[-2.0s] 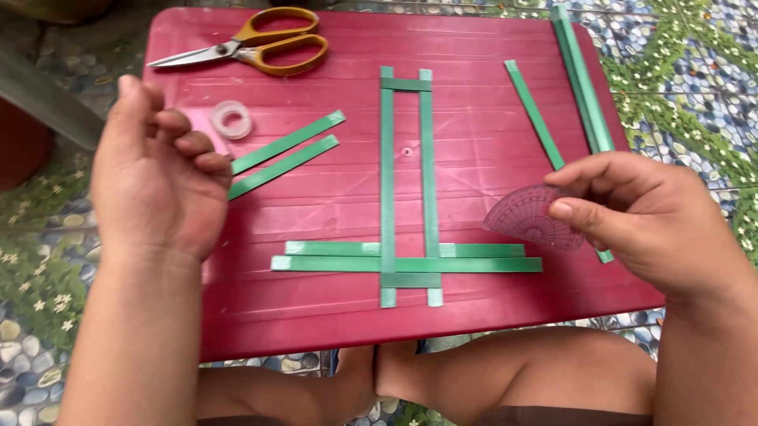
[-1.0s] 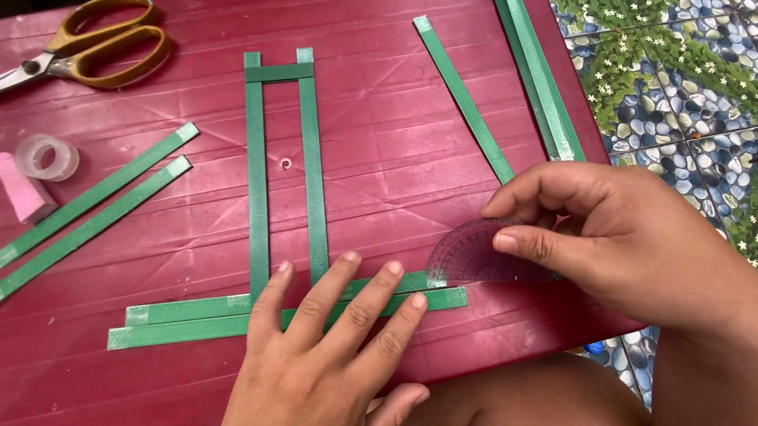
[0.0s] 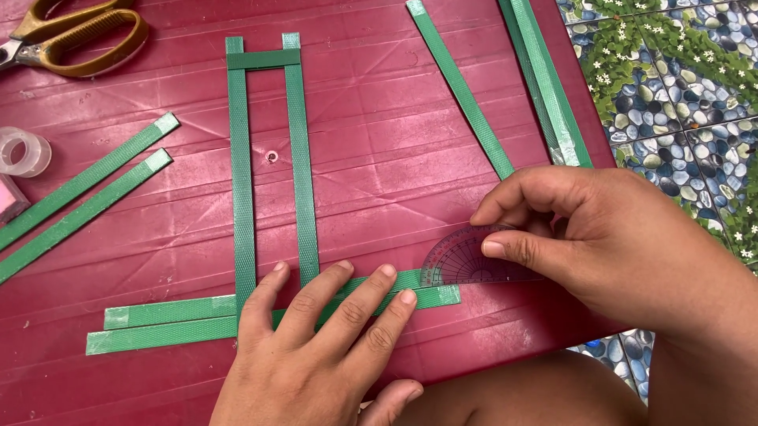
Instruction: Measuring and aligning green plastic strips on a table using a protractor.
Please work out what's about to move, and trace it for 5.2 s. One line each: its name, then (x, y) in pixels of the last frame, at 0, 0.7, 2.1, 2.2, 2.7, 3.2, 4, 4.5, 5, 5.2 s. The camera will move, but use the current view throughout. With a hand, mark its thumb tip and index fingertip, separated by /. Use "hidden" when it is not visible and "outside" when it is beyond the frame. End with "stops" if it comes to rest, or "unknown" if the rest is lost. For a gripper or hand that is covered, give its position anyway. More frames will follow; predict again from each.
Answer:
clear plastic protractor: (480, 256) (482, 253) (481, 253) (482, 252) (480, 254) (472, 221) (436, 198) (481, 65) (440, 122) (360, 188)
left hand: (425, 378)/(409, 296) (424, 377)/(409, 295) (423, 375)/(409, 296) (424, 377)/(409, 297) (421, 379)/(408, 297) (419, 389)/(406, 306) outside/(405, 355) unknown
right hand: (485, 244)/(477, 234) (488, 241)/(478, 232) (484, 239)/(477, 229) (485, 239)/(478, 229) (485, 243)/(477, 233) (488, 207)/(489, 177) (457, 182)/(459, 157) (548, 24)/outside (475, 95)/(487, 52) (381, 170)/(384, 128)

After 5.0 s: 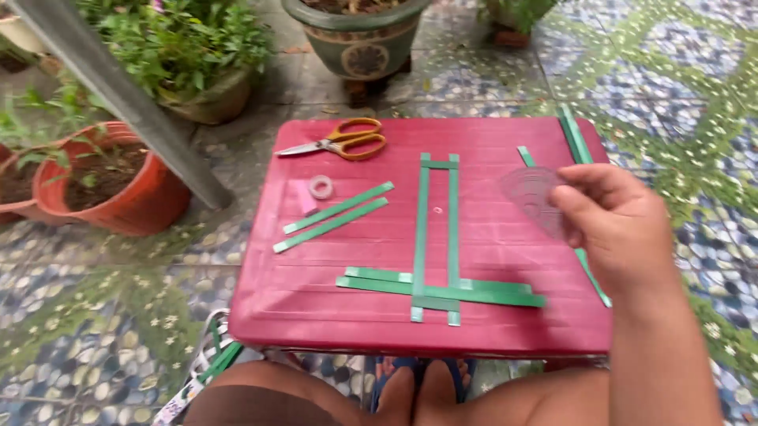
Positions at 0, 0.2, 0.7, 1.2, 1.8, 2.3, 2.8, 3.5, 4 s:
clear plastic protractor: (535, 200) (494, 223) (440, 250) (436, 251) (446, 241) (471, 231) (432, 260) (432, 268) (432, 268)
right hand: (551, 192)/(556, 178) (506, 215)/(509, 200) (449, 247)/(447, 234) (449, 245)/(447, 234) (462, 232)/(461, 227) (487, 219)/(484, 216) (447, 250)/(444, 249) (441, 256)/(437, 252) (441, 258)/(438, 252)

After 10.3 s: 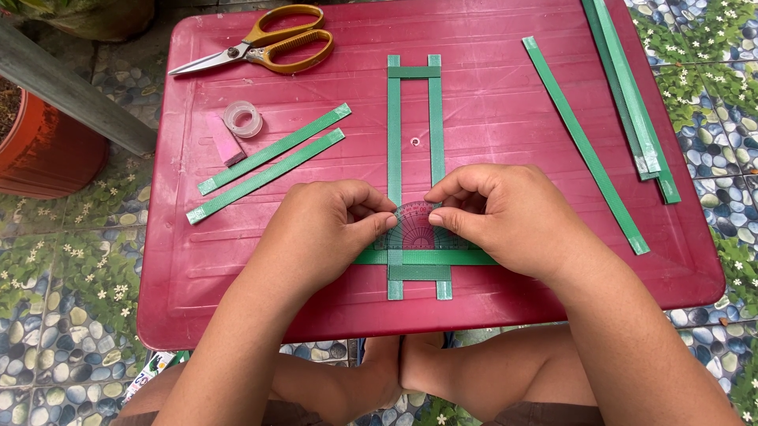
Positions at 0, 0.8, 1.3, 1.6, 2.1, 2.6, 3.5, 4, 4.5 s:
clear plastic protractor: (418, 227) (419, 227) (418, 226) (424, 218) (476, 167) (458, 180) (430, 195) (418, 235) (423, 250)
left hand: (390, 221)/(392, 217) (391, 222)/(392, 218) (391, 220)/(393, 217) (394, 210)/(394, 204) (378, 202)/(384, 204) (355, 177)/(365, 179) (398, 199)/(398, 199) (409, 211)/(417, 207) (414, 214)/(410, 189)
right hand: (434, 216)/(428, 203) (434, 217)/(428, 204) (435, 216)/(429, 204) (441, 197)/(435, 189) (500, 141)/(492, 137) (479, 155)/(471, 148) (462, 177)/(442, 157) (423, 219)/(404, 199) (427, 222)/(406, 185)

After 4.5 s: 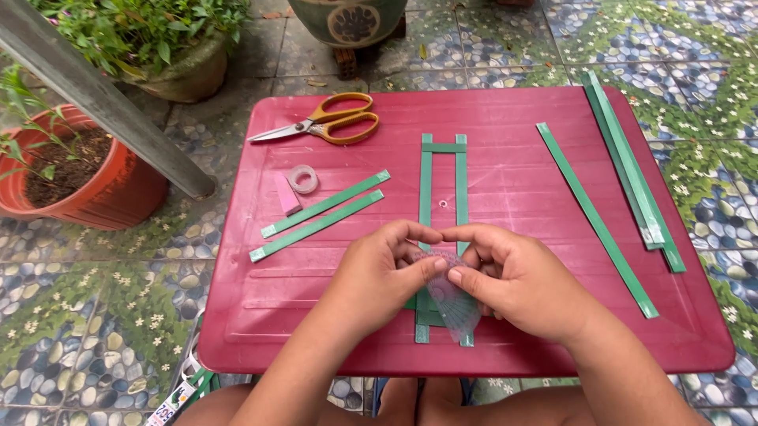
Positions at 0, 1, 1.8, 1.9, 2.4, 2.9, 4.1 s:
clear plastic protractor: (450, 296) (470, 273) (465, 279) (465, 279) (455, 280) (444, 275) (367, 238)
left hand: (443, 264)/(440, 242) (461, 325)/(442, 224) (456, 338)/(458, 234) (454, 336)/(457, 232) (450, 315)/(448, 227) (435, 260)/(439, 227) (364, 244)/(346, 218)
right hand: (454, 272)/(437, 239) (478, 263)/(462, 233) (473, 268)/(458, 236) (472, 269)/(457, 238) (463, 270)/(448, 240) (460, 261)/(449, 235) (485, 233)/(475, 217)

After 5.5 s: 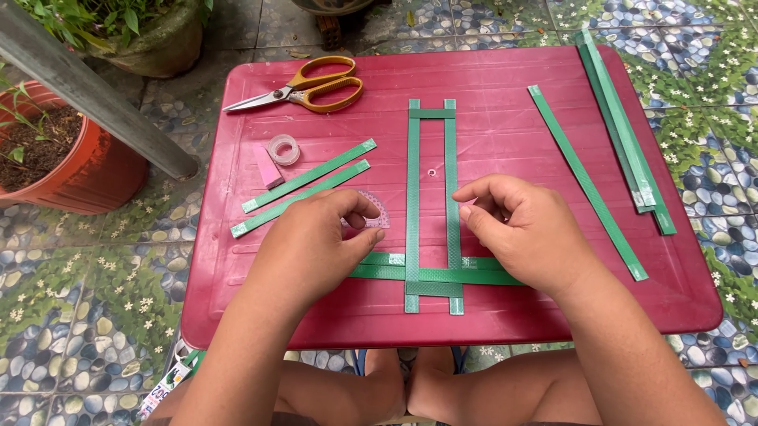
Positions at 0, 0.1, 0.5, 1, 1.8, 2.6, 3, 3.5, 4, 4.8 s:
left hand: (375, 236)/(376, 229) (373, 236)/(375, 228) (388, 256)/(372, 236) (390, 260)/(371, 234) (377, 219)/(375, 218) stops

